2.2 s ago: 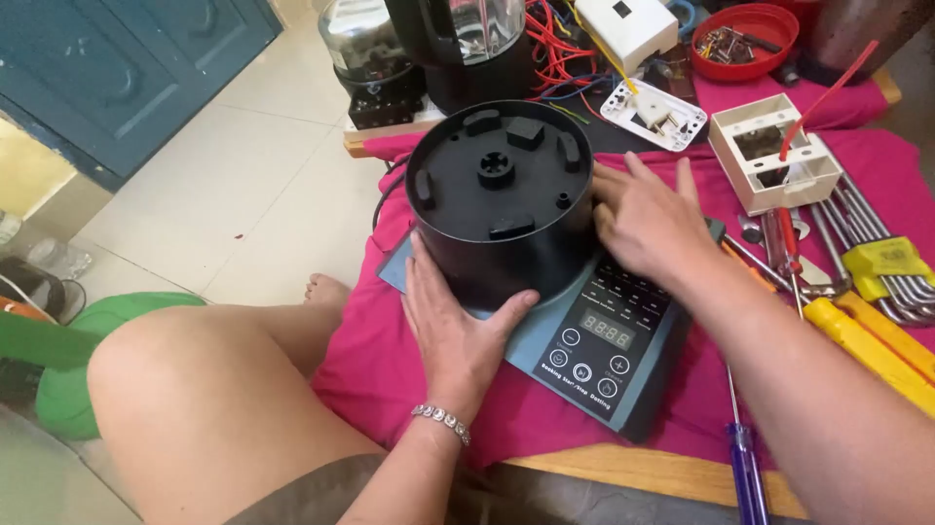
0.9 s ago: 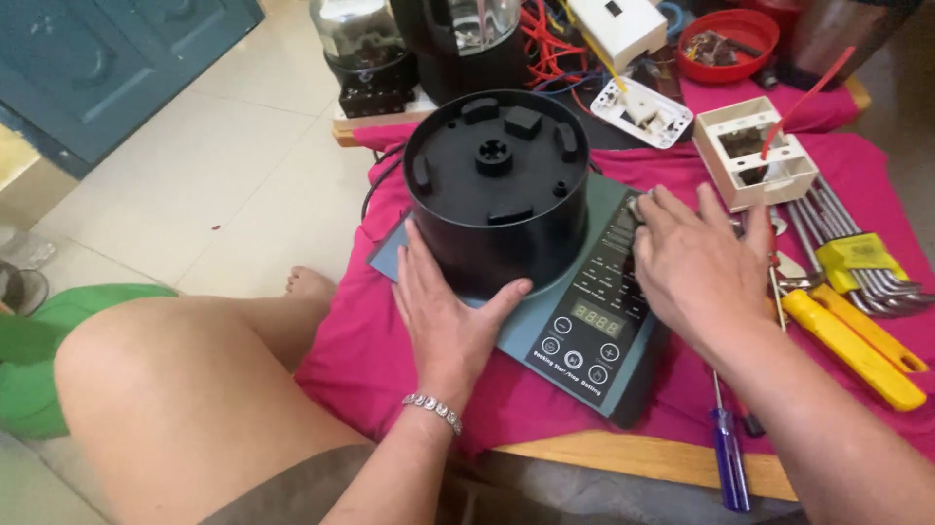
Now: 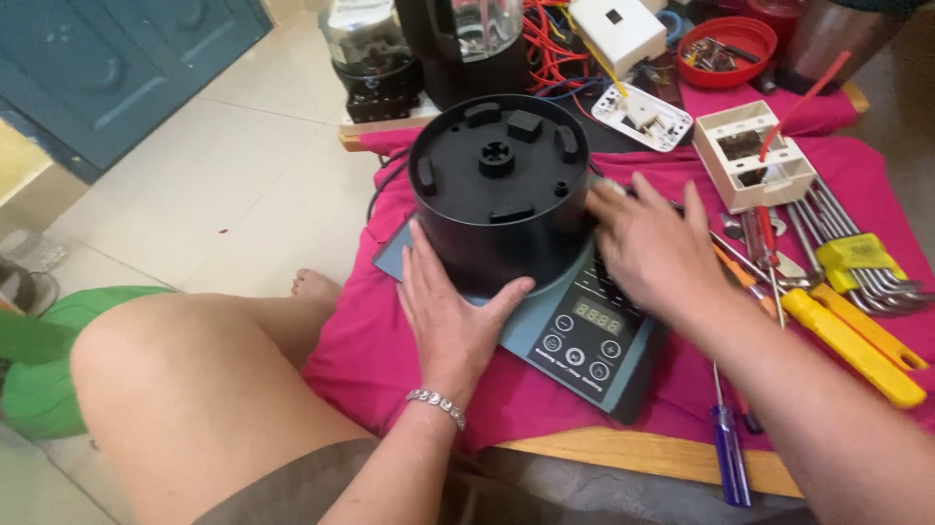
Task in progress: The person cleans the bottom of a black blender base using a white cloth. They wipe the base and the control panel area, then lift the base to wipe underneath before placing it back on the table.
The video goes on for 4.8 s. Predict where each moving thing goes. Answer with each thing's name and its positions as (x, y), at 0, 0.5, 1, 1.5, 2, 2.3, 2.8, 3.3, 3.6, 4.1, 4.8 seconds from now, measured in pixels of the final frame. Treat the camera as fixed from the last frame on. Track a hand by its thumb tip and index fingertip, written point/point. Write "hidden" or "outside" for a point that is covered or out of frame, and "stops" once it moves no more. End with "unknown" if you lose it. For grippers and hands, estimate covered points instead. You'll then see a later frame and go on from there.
black and blue blender base: (520, 260) (520, 260) (520, 260) (520, 260) (532, 263) (516, 271) (538, 273) (536, 263) stops
small white cloth: (595, 190) (591, 210) (539, 300) (623, 245) hidden hidden hidden (628, 285) (632, 231) hidden hidden
left hand: (530, 285)/(414, 228) (530, 285)/(412, 234) (460, 274)/(423, 232) (422, 294)/(402, 295) (449, 296)/(408, 284) (419, 264)/(385, 255) (451, 227)/(442, 206) (447, 235)/(433, 213) stops
right hand: (605, 235)/(589, 194) (599, 234)/(597, 202) (546, 348)/(531, 300) (622, 278)/(612, 251) (620, 220)/(642, 210) (624, 266)/(634, 251) (617, 325)/(655, 311) (608, 348)/(616, 293) (643, 253)/(621, 240) (622, 190)/(596, 171) (615, 200)/(615, 179)

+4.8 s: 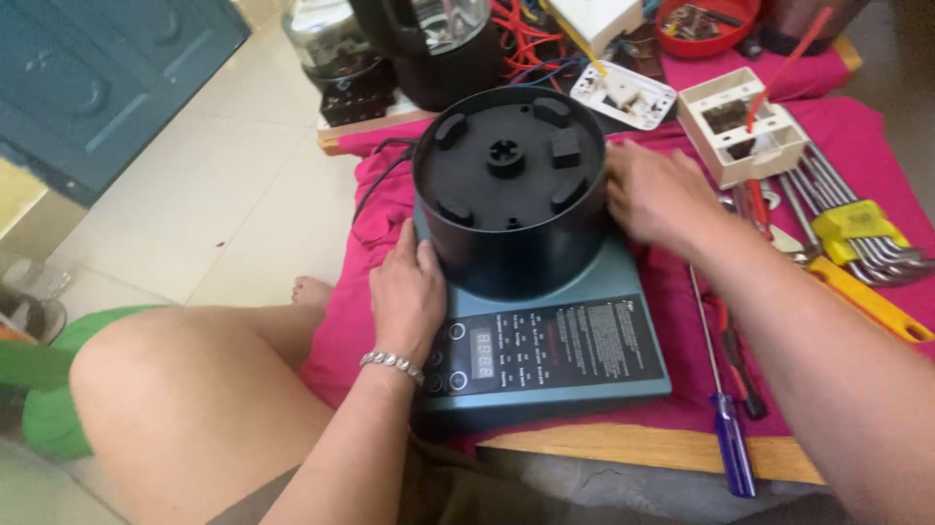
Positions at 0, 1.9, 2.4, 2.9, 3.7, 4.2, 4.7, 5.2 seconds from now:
right hand: (601, 188)/(600, 166) (610, 198)/(600, 166) (619, 193)/(606, 176) (586, 348)/(588, 282) (622, 124)/(605, 134) (627, 114)/(581, 125) (619, 54)/(556, 97) (605, 20)/(524, 89)

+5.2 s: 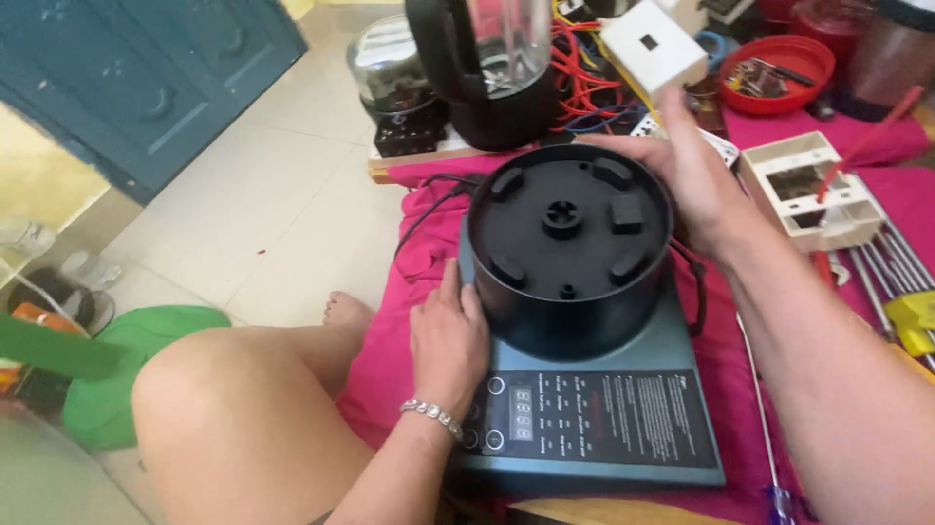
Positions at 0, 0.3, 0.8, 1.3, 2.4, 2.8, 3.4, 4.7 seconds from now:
small white cloth: hidden hidden (590, 152) hidden (668, 213) (686, 236) (677, 209) (669, 204)
right hand: (678, 94)/(581, 148) (632, 119)/(631, 145) (677, 78)/(586, 158) (689, 173)/(668, 197) (708, 250)/(663, 209) (712, 239)/(708, 207) (681, 199)/(698, 181) (698, 212)/(697, 200)

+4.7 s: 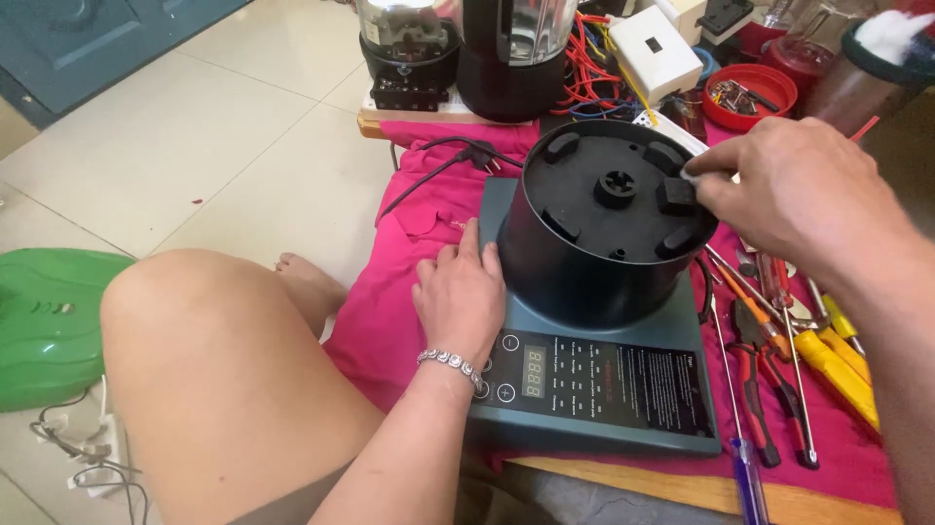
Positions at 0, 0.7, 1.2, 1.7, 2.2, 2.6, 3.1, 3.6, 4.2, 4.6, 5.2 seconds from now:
small white cloth: (690, 175) (697, 212) (608, 226) (613, 218) (571, 200) (564, 205) (553, 177) (586, 155) (531, 195) (537, 203) (535, 185)
right hand: (719, 183)/(712, 174) (709, 213)/(715, 218) (626, 213)/(625, 213) (618, 208)/(623, 208) (572, 186)/(576, 183) (567, 188)/(574, 184) (568, 168)/(570, 166) (595, 153)/(588, 152) (541, 195)/(534, 192) (540, 182)/(531, 185) (541, 175)/(544, 176)

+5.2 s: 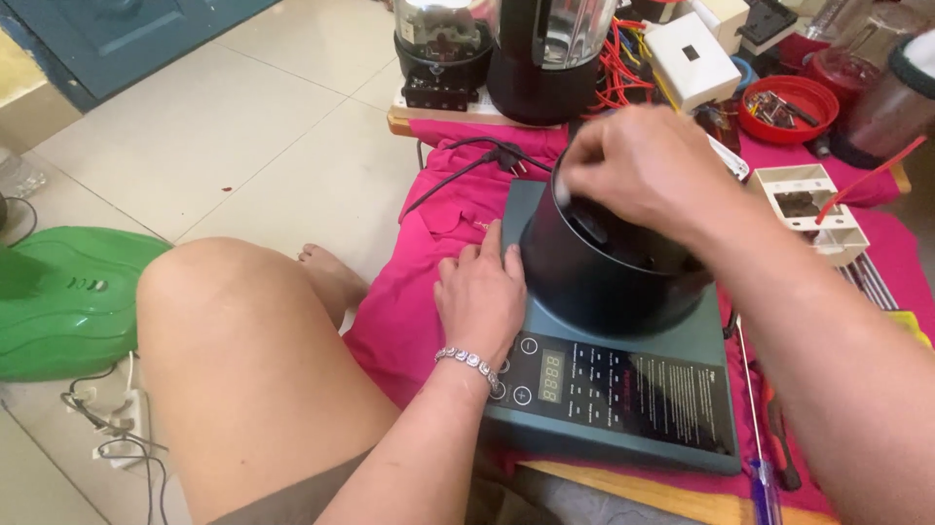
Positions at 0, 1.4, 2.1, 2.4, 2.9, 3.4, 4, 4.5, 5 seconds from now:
small white cloth: (562, 191) (610, 244) (648, 243) (611, 225) (667, 215) (672, 211) (623, 149) (612, 151) (611, 152)
right hand: (570, 182)/(572, 182) (623, 248)/(627, 242) (651, 237)/(649, 228) (627, 221)/(629, 216) (683, 199)/(689, 192) (692, 196)/(684, 196) (645, 141)/(648, 137) (622, 139)/(631, 135) (627, 141)/(631, 140)

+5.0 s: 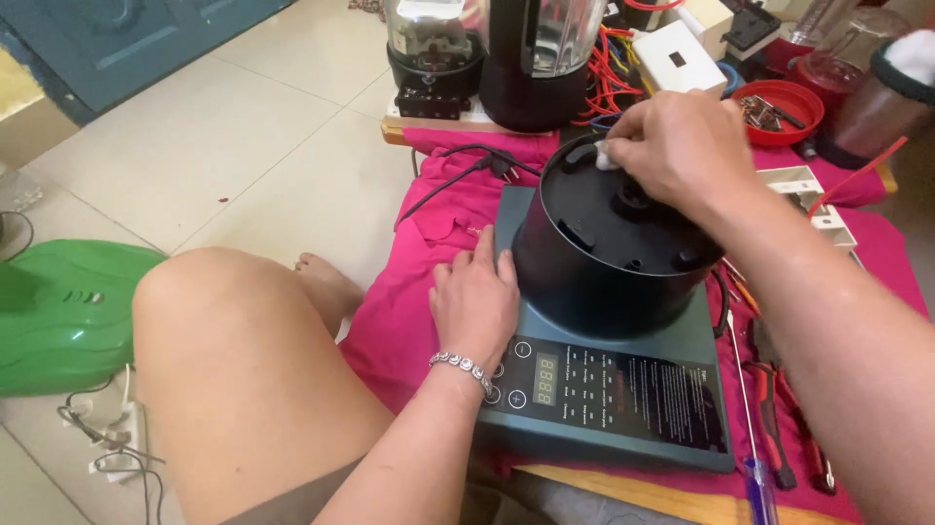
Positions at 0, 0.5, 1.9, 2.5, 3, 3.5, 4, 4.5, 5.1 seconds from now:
small white cloth: (603, 155) (553, 178) (578, 150) (594, 135) (569, 143) (549, 184) (548, 182) (543, 211) (576, 223)
right hand: (618, 144)/(622, 143) (564, 168)/(566, 168) (585, 147)/(583, 143) (603, 139)/(595, 123) (576, 142)/(577, 134) (564, 170)/(554, 168) (564, 165)/(562, 168) (557, 209)/(548, 208) (591, 222)/(585, 212)

